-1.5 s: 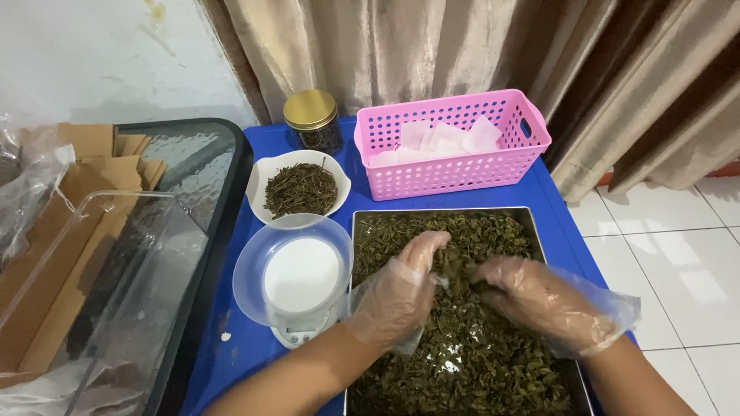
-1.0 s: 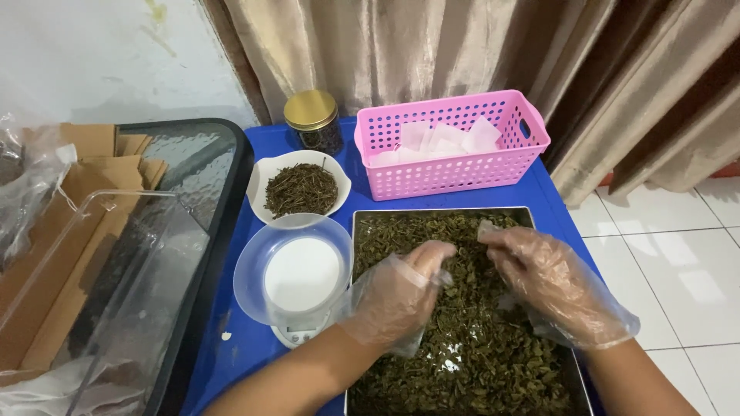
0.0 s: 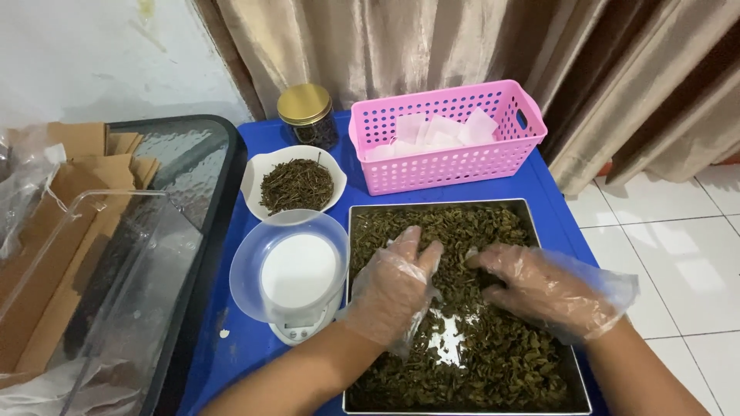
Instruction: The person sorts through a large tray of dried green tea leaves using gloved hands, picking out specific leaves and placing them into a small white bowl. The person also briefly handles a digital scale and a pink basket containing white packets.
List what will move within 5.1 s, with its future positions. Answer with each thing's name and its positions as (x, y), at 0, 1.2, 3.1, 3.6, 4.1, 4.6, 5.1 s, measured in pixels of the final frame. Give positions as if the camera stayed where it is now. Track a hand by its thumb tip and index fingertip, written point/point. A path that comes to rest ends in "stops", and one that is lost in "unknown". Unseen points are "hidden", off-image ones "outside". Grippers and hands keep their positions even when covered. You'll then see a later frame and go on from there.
left hand: (436, 266)/(437, 244) (417, 292)/(429, 229) (457, 345)/(458, 338) stops
right hand: (483, 291)/(468, 262) (474, 277)/(456, 253) (498, 256)/(477, 219) (481, 248)/(455, 236) (469, 259)/(459, 232) (474, 247)/(472, 247) (478, 237)/(484, 252)

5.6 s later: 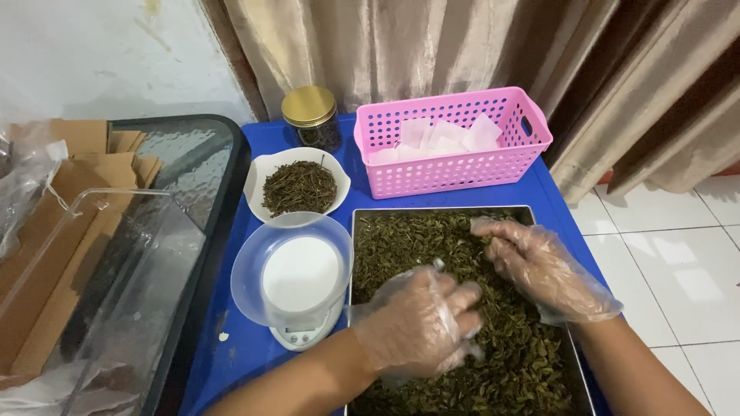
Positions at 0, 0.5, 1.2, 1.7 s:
left hand: (467, 338)/(471, 324) (449, 294)/(422, 251) (442, 290)/(459, 271) (444, 287)/(458, 264)
right hand: (494, 244)/(472, 232) (510, 247)/(476, 235) (478, 265)/(463, 259) (477, 260)/(467, 253)

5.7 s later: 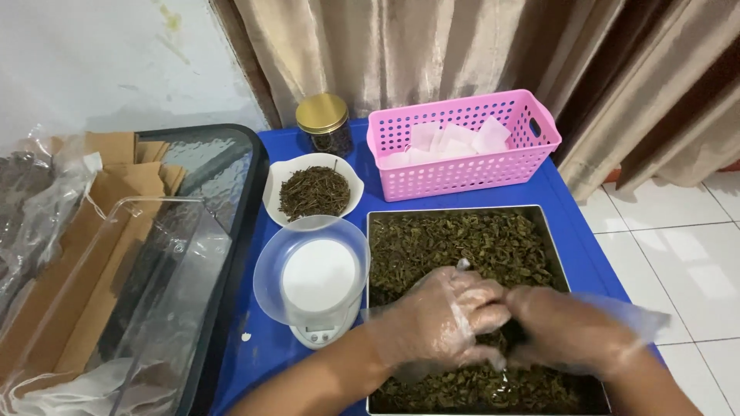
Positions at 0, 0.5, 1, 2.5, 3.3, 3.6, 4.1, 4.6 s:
left hand: (507, 363)/(497, 310) (450, 268)/(462, 260) (439, 266)/(455, 250) (478, 305)/(488, 284) (428, 255)/(419, 245) (437, 343)/(451, 305) (429, 286)/(442, 276) (408, 297)/(406, 304)
right hand: (506, 359)/(501, 333) (489, 277)/(470, 255) (508, 261)/(488, 242) (510, 242)/(497, 241) (524, 236)/(517, 250) (524, 249)/(505, 227) (515, 263)/(496, 270) (494, 297)/(482, 304)

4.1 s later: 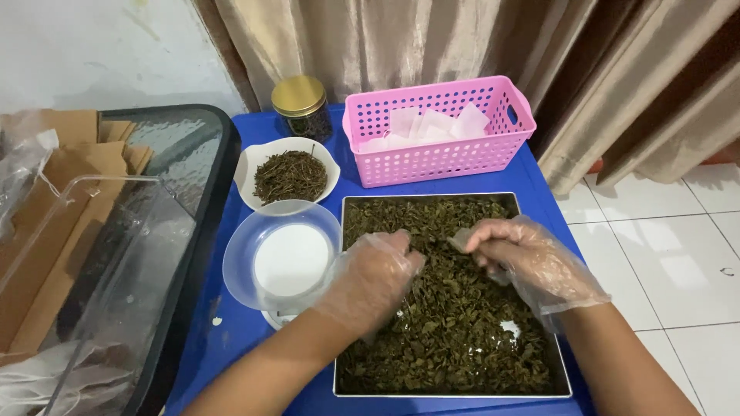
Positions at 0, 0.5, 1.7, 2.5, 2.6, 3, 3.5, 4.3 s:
small bunch of dried tea stems: hidden hidden hidden (455, 260) (458, 259) (488, 225) (490, 218) (494, 222)
left hand: (400, 271)/(412, 261) (376, 282)/(374, 289) (399, 276)/(405, 287) (449, 276)/(454, 268) (450, 273)/(457, 268) (434, 263)/(429, 260) (391, 371)/(421, 331) (401, 316)/(402, 316)
right hand: (482, 248)/(464, 256) (462, 282)/(450, 289) (457, 268)/(443, 272) (453, 275)/(447, 272) (455, 263)/(449, 265) (495, 221)/(483, 220) (487, 225)/(480, 201) (498, 230)/(485, 210)

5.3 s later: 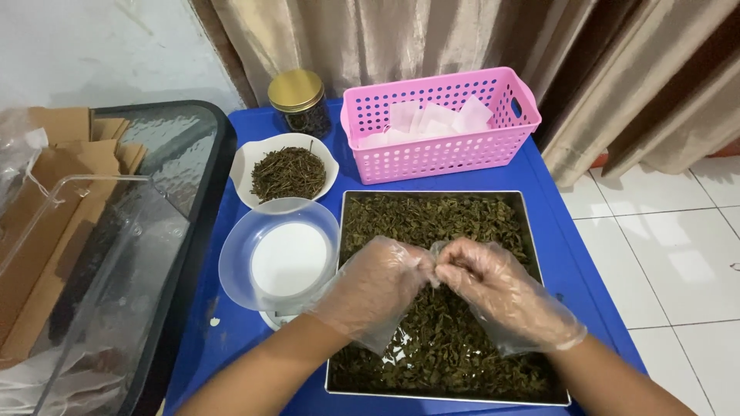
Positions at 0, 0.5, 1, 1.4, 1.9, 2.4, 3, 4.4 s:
small bunch of dried tea stems: (438, 265) (446, 259) (481, 238) (481, 235) (479, 238) (465, 254) (452, 254) (473, 239)
left hand: (420, 268)/(416, 292) (430, 265)/(443, 259) (394, 263)/(422, 265) (388, 330)/(395, 304) (395, 325)/(403, 307) (415, 267)/(423, 279) (437, 261)/(443, 262) (429, 294)/(416, 299)
right hand: (429, 272)/(425, 271) (460, 251)/(464, 266) (475, 247)/(481, 241) (476, 245)/(477, 237) (476, 251)/(476, 241) (476, 253)/(464, 248) (460, 252)/(444, 253) (472, 241)/(464, 233)

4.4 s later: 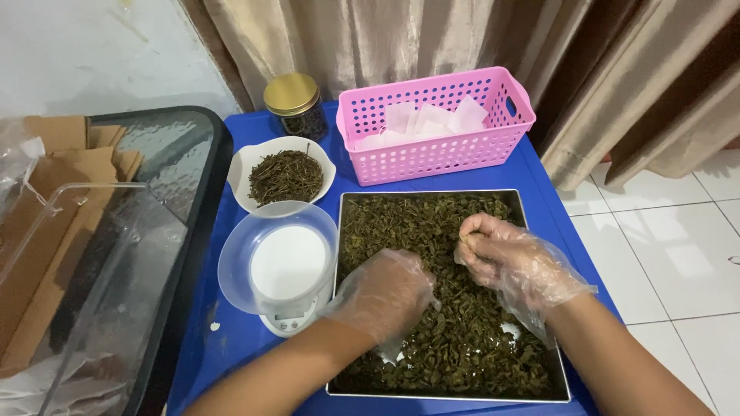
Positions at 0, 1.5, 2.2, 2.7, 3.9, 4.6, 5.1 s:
small bunch of dried tea stems: (468, 239) (445, 259) (473, 238) (470, 242) (395, 238) (242, 142) hidden
left hand: (425, 294)/(413, 300) (441, 270)/(443, 259) (429, 299)/(428, 298) (395, 305)/(398, 305) (444, 296)/(452, 299) (440, 332)/(446, 297) (433, 326)/(444, 313)
right hand: (468, 241)/(460, 233) (451, 257)/(440, 266) (464, 238)/(460, 253) (471, 232)/(471, 245) (388, 246)/(390, 254) (244, 151)/(232, 143) (485, 272)/(487, 243)

